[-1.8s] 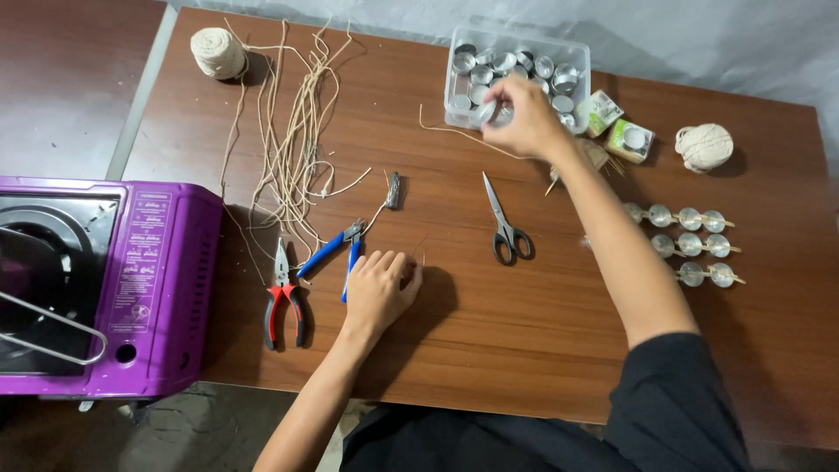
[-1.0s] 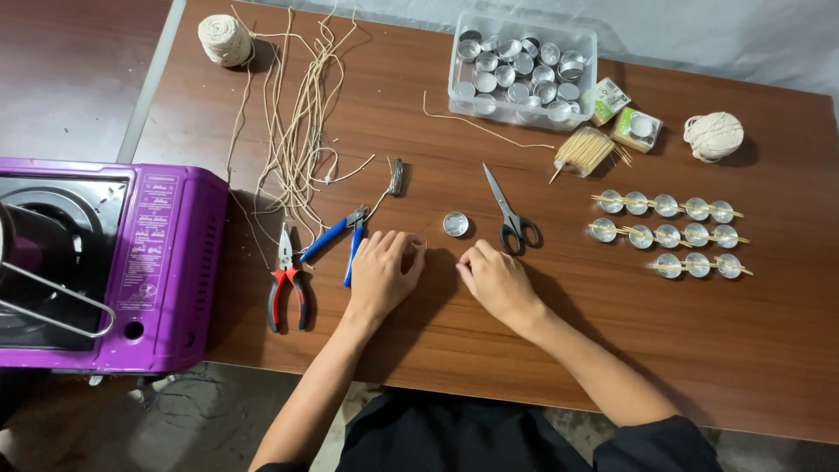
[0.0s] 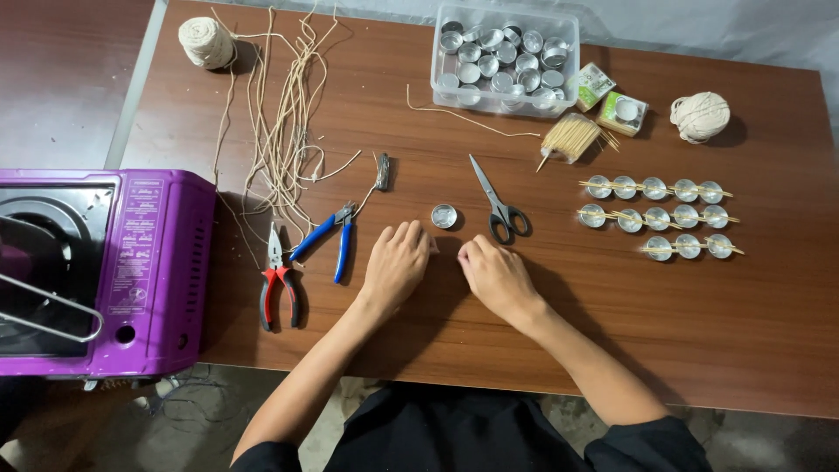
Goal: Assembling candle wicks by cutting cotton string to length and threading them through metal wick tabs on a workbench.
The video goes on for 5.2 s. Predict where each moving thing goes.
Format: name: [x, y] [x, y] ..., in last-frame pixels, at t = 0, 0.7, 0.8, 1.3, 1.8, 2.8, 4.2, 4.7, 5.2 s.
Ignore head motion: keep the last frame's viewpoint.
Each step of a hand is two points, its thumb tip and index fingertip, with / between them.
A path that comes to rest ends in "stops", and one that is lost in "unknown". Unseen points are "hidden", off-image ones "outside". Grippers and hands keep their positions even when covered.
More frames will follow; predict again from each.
wooden toothpicks: [543, 161] [543, 161] [546, 164] [519, 183] [519, 193] [519, 193] [519, 194] [505, 196] [451, 229]
short thin wire piece: hidden [461, 223] [459, 222] [454, 222] [451, 226] [451, 230] hidden [447, 200] [462, 212]
left hand: [431, 248]/[423, 247] [439, 228]/[433, 221] [435, 223]/[428, 219] [430, 221]/[425, 221] [432, 225]/[425, 223] [436, 231]/[427, 226] [430, 225]/[425, 224] [430, 214]/[435, 206] [448, 224]/[453, 217]
right hand: [462, 261]/[466, 259] [563, 159]/[549, 149] [557, 156]/[549, 148] [521, 188]/[526, 180] [549, 144]/[563, 144] [538, 164]/[544, 167] [532, 197]/[537, 195] [506, 213]/[511, 201] [451, 243]/[449, 234]

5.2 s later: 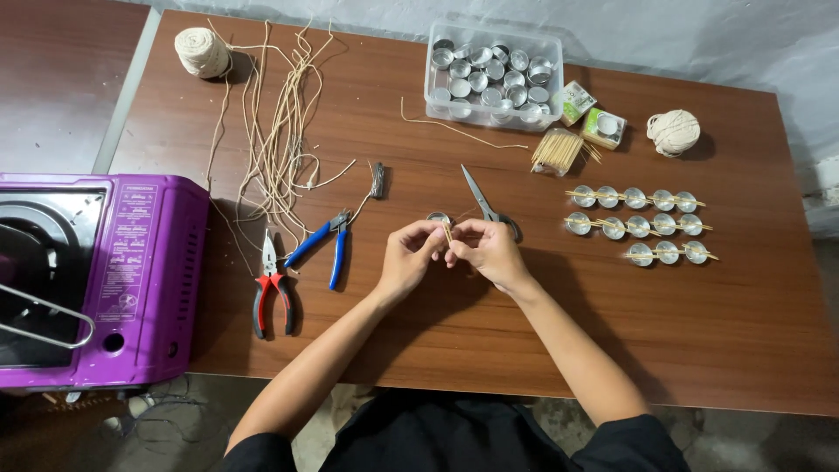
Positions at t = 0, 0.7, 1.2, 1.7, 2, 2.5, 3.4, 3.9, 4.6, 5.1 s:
short thin wire piece: [459, 218] [460, 216] [460, 214] hidden hidden hidden hidden [441, 255] hidden hidden
left hand: [446, 230]/[450, 223] [444, 230]/[446, 228] [445, 236]/[447, 227] [443, 237]/[444, 229] [443, 235]/[444, 231] [443, 237]/[444, 232] [440, 231]/[442, 229] [447, 231]/[449, 229] [445, 233]/[448, 238] [445, 236]/[448, 247]

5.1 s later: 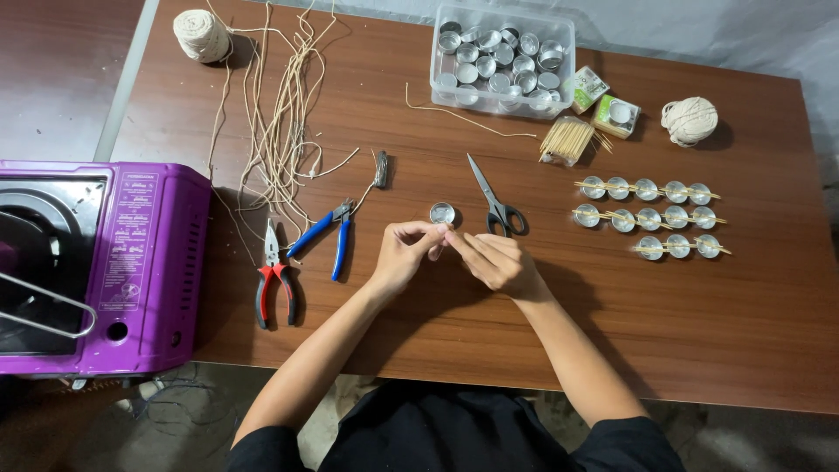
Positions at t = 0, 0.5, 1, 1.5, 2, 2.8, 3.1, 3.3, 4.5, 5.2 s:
left hand: [449, 227]/[452, 239] [442, 227]/[446, 233] [449, 228]/[451, 224] [452, 231]/[450, 224] [450, 228]/[450, 223] [449, 232]/[449, 227] [453, 234]/[452, 231] [449, 236]/[447, 236] [452, 244]/[455, 216] [452, 244]/[439, 195]

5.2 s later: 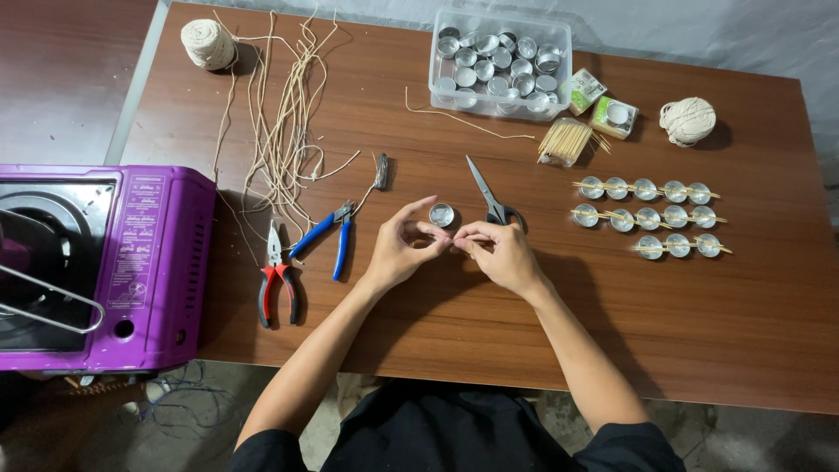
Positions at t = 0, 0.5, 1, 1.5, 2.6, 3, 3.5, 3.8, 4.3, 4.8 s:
left hand: [449, 245]/[436, 197] [450, 244]/[430, 192] [451, 244]/[439, 194] [449, 241]/[443, 205] [452, 242]/[436, 217] [451, 253]/[437, 236] [443, 244]/[434, 242] [440, 245]/[433, 248] [451, 240]/[422, 229] [454, 258]/[430, 232]
right hand: [456, 241]/[452, 238] [455, 240]/[451, 238] [457, 237]/[453, 235] [457, 238]/[449, 239] [460, 238]/[452, 241] [458, 257]/[451, 254] [463, 247]/[448, 233] [457, 235]/[448, 233] [457, 235]/[449, 239] [455, 258]/[449, 260]

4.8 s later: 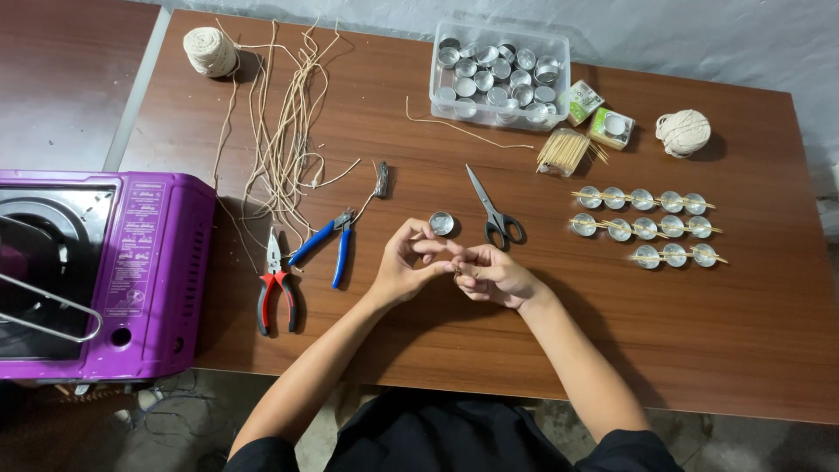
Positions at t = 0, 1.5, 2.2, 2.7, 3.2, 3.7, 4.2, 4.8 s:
red and black needle-nose pliers: [275, 278] [275, 278] [276, 280] [338, 251] [456, 212] [499, 215] [516, 211] [500, 219]
wooden toothpicks: [458, 265] [447, 257] [454, 251] [457, 249] [476, 230] [502, 238] [491, 266] [448, 188]
left hand: [456, 266]/[432, 240] [449, 254]/[432, 226] [302, 304]/[255, 275] [335, 275]/[363, 264] [484, 231]/[481, 218] [504, 242]/[505, 238] [501, 260]/[502, 263] [448, 199]/[445, 190]
right hand: [457, 266]/[451, 267] [450, 255]/[445, 267] [456, 246]/[448, 253] [459, 245]/[448, 244] [479, 226]/[486, 221] [487, 223]/[480, 200] [528, 211]/[505, 195] [491, 223]/[505, 225]

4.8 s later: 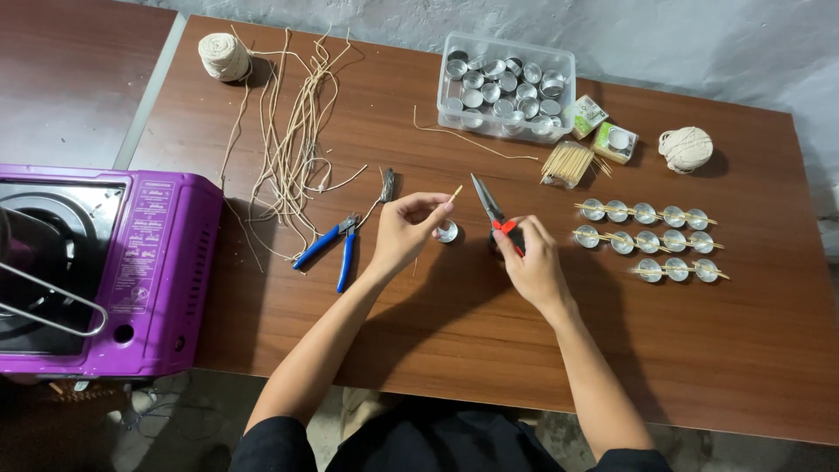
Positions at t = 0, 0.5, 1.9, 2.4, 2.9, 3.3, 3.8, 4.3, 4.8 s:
red and black needle-nose pliers: [503, 228] [494, 237] stops
right hand: [494, 232]/[508, 235] [487, 242]/[498, 256] [487, 244]/[497, 255] [489, 239]/[498, 241] [484, 241]/[497, 255] [488, 245]/[499, 262] [483, 246]/[492, 258] [480, 243]/[493, 257] [489, 242]/[497, 251]

